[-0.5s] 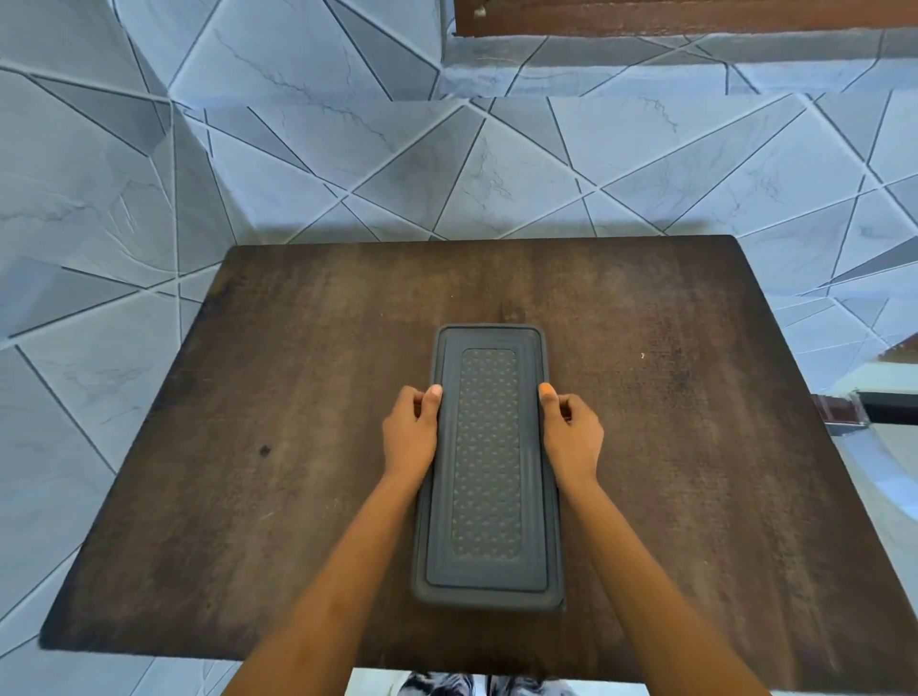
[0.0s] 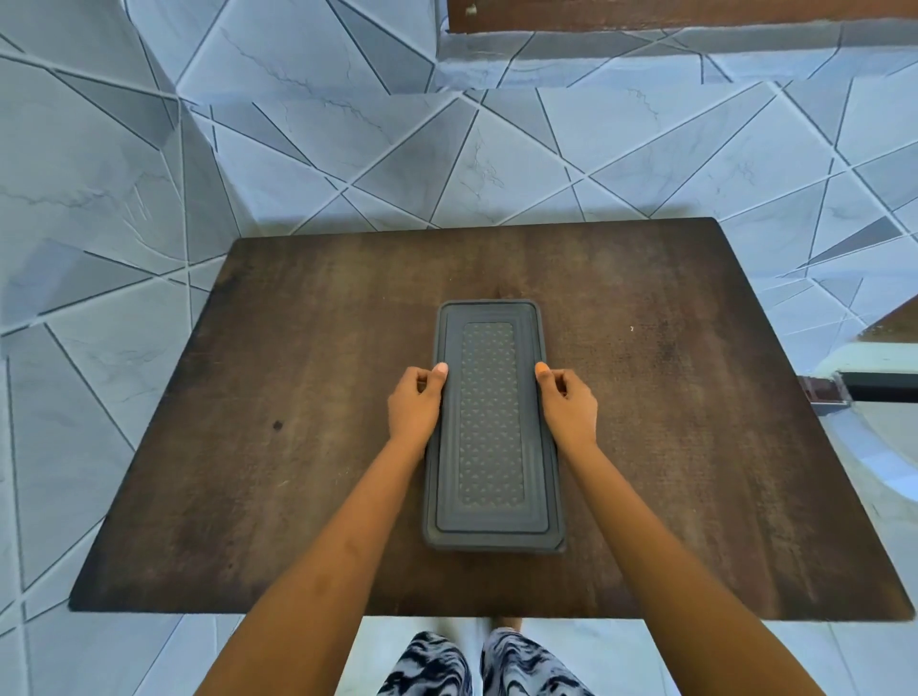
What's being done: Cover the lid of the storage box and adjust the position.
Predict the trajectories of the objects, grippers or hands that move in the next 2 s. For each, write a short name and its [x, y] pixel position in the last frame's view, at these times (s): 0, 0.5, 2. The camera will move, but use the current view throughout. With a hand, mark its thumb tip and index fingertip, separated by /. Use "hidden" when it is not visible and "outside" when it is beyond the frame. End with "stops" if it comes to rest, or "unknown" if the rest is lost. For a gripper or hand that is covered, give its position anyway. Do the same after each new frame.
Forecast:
storage box with gray lid: [491, 418] [490, 418] [480, 304]
left hand: [442, 363]/[439, 390] [442, 419]/[430, 452] [453, 358]/[423, 337]
right hand: [540, 365]/[536, 388] [543, 436]/[549, 480] [497, 361]/[532, 321]

